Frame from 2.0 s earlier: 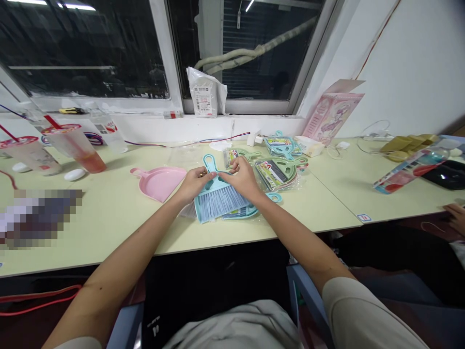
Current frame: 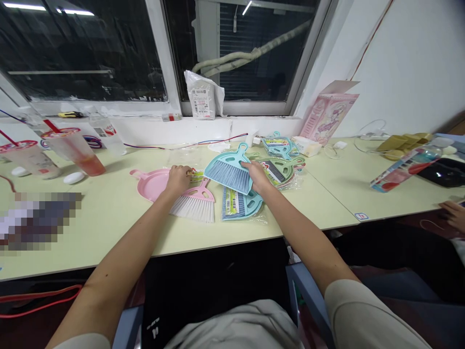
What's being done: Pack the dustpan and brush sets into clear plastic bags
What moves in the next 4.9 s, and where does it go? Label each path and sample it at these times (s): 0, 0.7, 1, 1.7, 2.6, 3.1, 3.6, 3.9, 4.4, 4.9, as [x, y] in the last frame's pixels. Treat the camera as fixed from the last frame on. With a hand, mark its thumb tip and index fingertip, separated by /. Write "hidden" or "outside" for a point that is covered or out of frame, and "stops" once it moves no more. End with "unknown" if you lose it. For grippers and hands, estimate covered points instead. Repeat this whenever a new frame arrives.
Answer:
light blue hand brush: [232, 168] [232, 167] [229, 172] [229, 174] [230, 174] [228, 170] [228, 171] [233, 164] [249, 156] [216, 166]
light blue dustpan: [228, 168] [229, 167] [226, 172] [226, 174] [227, 174] [225, 171] [225, 172] [230, 165] [246, 157] [213, 167]
yellow-green paper label: [196, 175] [192, 150] [222, 178] [225, 183] [229, 183] [225, 175] [225, 177] [231, 169] [245, 159] [212, 168]
clear plastic bag: [185, 156] [185, 156] [185, 156] [185, 156] [185, 156] [185, 156] [189, 158] [192, 159] [200, 177] [200, 182]
left hand: [191, 175]/[194, 172] [181, 158]/[176, 162] [209, 176]/[206, 177] [214, 182]/[215, 176] [224, 197]/[229, 186] [171, 155]/[172, 155] unknown
right hand: [238, 161]/[240, 162] [242, 163]/[242, 161] [235, 169]/[234, 167] [232, 170]/[233, 168] [234, 169]/[234, 168] [237, 166]/[236, 166] [236, 167]/[235, 166] [243, 161]/[240, 161] [259, 155]/[256, 153] [228, 166]/[226, 162]

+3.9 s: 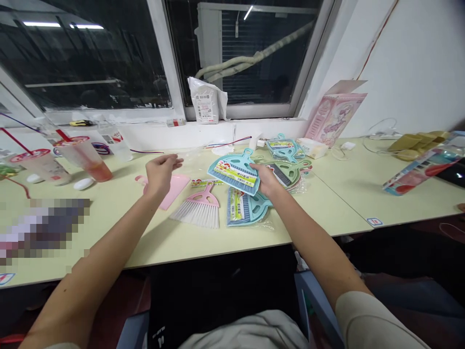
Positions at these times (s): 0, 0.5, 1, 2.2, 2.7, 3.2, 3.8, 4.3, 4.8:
light blue hand brush: [238, 169] [254, 159] [220, 171] [196, 165] [195, 165] [195, 167] [196, 168] [195, 168] [200, 174]
light blue dustpan: [235, 170] [251, 160] [218, 172] [195, 167] [194, 167] [194, 169] [194, 170] [194, 170] [199, 176]
yellow-green paper label: [235, 174] [250, 162] [216, 173] [190, 167] [188, 166] [189, 168] [189, 168] [188, 169] [192, 175]
clear plastic bag: [196, 165] [205, 183] [205, 188] [207, 186] [205, 186] [207, 185] [206, 187] [216, 176] [243, 168]
left hand: [176, 160]/[178, 159] [193, 195]/[195, 195] [196, 169]/[194, 171] [179, 170]/[184, 163] [178, 170]/[182, 162] [179, 170]/[182, 163] [180, 171]/[181, 164] [179, 172]/[182, 165] [181, 174]/[185, 169]
right hand: [248, 165]/[245, 165] [264, 158]/[261, 157] [232, 171]/[231, 166] [220, 183]/[221, 179] [216, 181]/[220, 182] [221, 179]/[223, 180] [218, 182]/[224, 181] [229, 174]/[228, 167] [259, 161]/[261, 155]

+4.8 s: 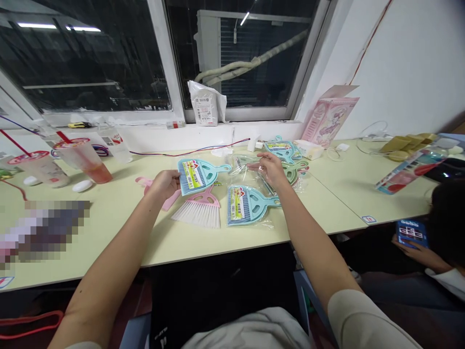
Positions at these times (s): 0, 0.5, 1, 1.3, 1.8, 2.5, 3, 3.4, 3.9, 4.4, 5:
light blue hand brush: [201, 174] [201, 176] [205, 174] [211, 176] [213, 178] [216, 182] [214, 185] [214, 186] [220, 180] [223, 181] [215, 195]
light blue dustpan: [199, 176] [199, 178] [203, 176] [210, 178] [212, 180] [215, 184] [213, 187] [212, 188] [219, 182] [222, 183] [214, 197]
yellow-green paper label: [193, 175] [193, 176] [197, 174] [204, 176] [205, 179] [209, 183] [207, 186] [207, 187] [213, 181] [217, 182] [209, 196]
clear plastic bag: [243, 169] [238, 169] [229, 172] [226, 176] [223, 179] [222, 184] [218, 187] [216, 188] [218, 183] [219, 184] [211, 197]
left hand: [182, 175]/[185, 170] [183, 176]/[187, 171] [187, 175]/[193, 170] [193, 177]/[199, 171] [195, 179]/[201, 173] [199, 177]/[201, 176] [206, 180]/[197, 182] [206, 178]/[196, 182] [200, 178]/[197, 180] [193, 177]/[193, 176] [193, 186]/[197, 185]
right hand: [258, 162]/[260, 156] [254, 167]/[255, 161] [247, 167]/[249, 164] [246, 165]/[247, 166] [242, 170]/[245, 166] [243, 177]/[245, 172] [241, 178]/[242, 175] [240, 178]/[241, 176] [245, 175]/[245, 173] [249, 176]/[249, 174] [237, 180]/[235, 181]

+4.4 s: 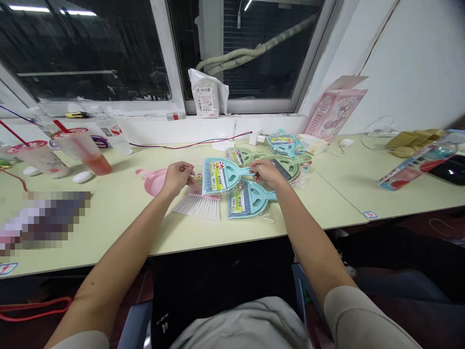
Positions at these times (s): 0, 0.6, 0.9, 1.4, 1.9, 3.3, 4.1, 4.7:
light blue hand brush: [224, 174] [216, 188] [218, 183] [216, 184] [216, 184] [217, 190] stops
light blue dustpan: [222, 176] [214, 190] [216, 180] [215, 180] [216, 180] [217, 194] stops
yellow-green paper label: [217, 175] [209, 189] hidden hidden hidden [210, 189] [214, 191] [214, 192]
clear plastic bag: [219, 177] [212, 190] [208, 190] [207, 190] [206, 190] [214, 190] stops
left hand: [193, 170]/[194, 169] [193, 179]/[198, 178] [192, 180]/[196, 178] [195, 179]/[198, 177] [200, 179]/[198, 172] [205, 176]/[209, 167] [212, 180]/[214, 174] [212, 187]/[213, 190]
right hand: [250, 170]/[250, 168] [238, 173]/[236, 174] [198, 198]/[195, 198] [194, 201]/[194, 200] [205, 190]/[203, 189] [214, 174]/[207, 173] [213, 171]/[211, 174] [211, 172]/[212, 174]

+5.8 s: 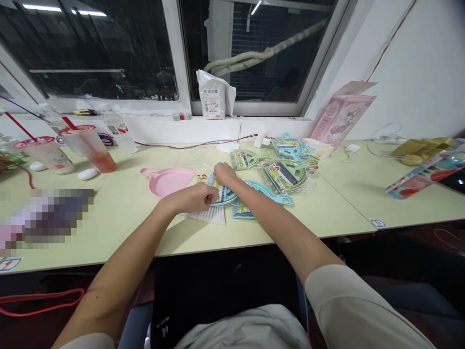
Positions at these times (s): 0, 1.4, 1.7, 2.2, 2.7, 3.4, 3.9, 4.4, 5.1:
light blue hand brush: [223, 193] [221, 193] [222, 193] [221, 192] [223, 191] [224, 189] [244, 147] [245, 155] [250, 155]
light blue dustpan: [224, 196] [222, 196] [222, 196] [222, 195] [223, 194] [223, 192] [243, 149] [243, 157] [250, 156]
yellow-green paper label: [219, 192] [217, 191] [217, 192] [217, 192] [218, 191] [215, 190] [237, 148] [240, 156] [241, 155]
clear plastic bag: [222, 193] [220, 193] [220, 193] [220, 192] [221, 191] [223, 192] [243, 148] [244, 156] [249, 155]
left hand: [204, 205]/[208, 205] [214, 185]/[215, 189] [213, 188]/[215, 194] [212, 200]/[211, 202] [212, 196]/[215, 193] [195, 173]/[197, 176] [190, 169]/[193, 172] [192, 171]/[196, 174] [188, 173]/[193, 173]
right hand: [215, 173]/[215, 174] [213, 175]/[215, 177] [214, 174]/[216, 178] [213, 174]/[216, 177] [214, 164]/[214, 167] [244, 192]/[244, 189] [259, 151]/[257, 147] [260, 157]/[258, 154] [246, 157]/[241, 155]

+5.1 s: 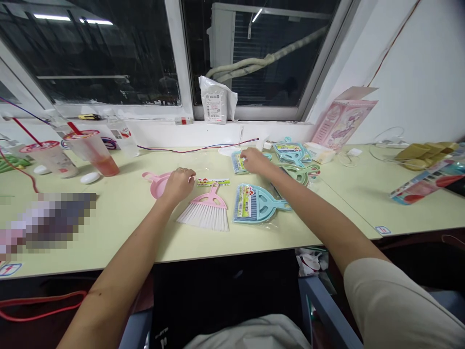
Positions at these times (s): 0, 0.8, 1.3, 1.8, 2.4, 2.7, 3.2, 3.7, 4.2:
pink brush with white bristles: [207, 209] [207, 210] [217, 189] [231, 175] [220, 189] [220, 192] [221, 195] [229, 181] [238, 168]
pink dustpan: [160, 185] [160, 185] [168, 185] [188, 191] [217, 200] [221, 202] [223, 204] [229, 187] [237, 171]
left hand: [190, 177]/[195, 177] [204, 184]/[208, 186] [182, 176]/[180, 174] unknown
right hand: [247, 161]/[242, 159] [215, 202]/[218, 199] [225, 179]/[225, 177] [235, 164]/[236, 165] [229, 170]/[228, 173] [227, 174]/[228, 173] [222, 180]/[230, 186] [234, 168]/[238, 172] [249, 160]/[251, 162]

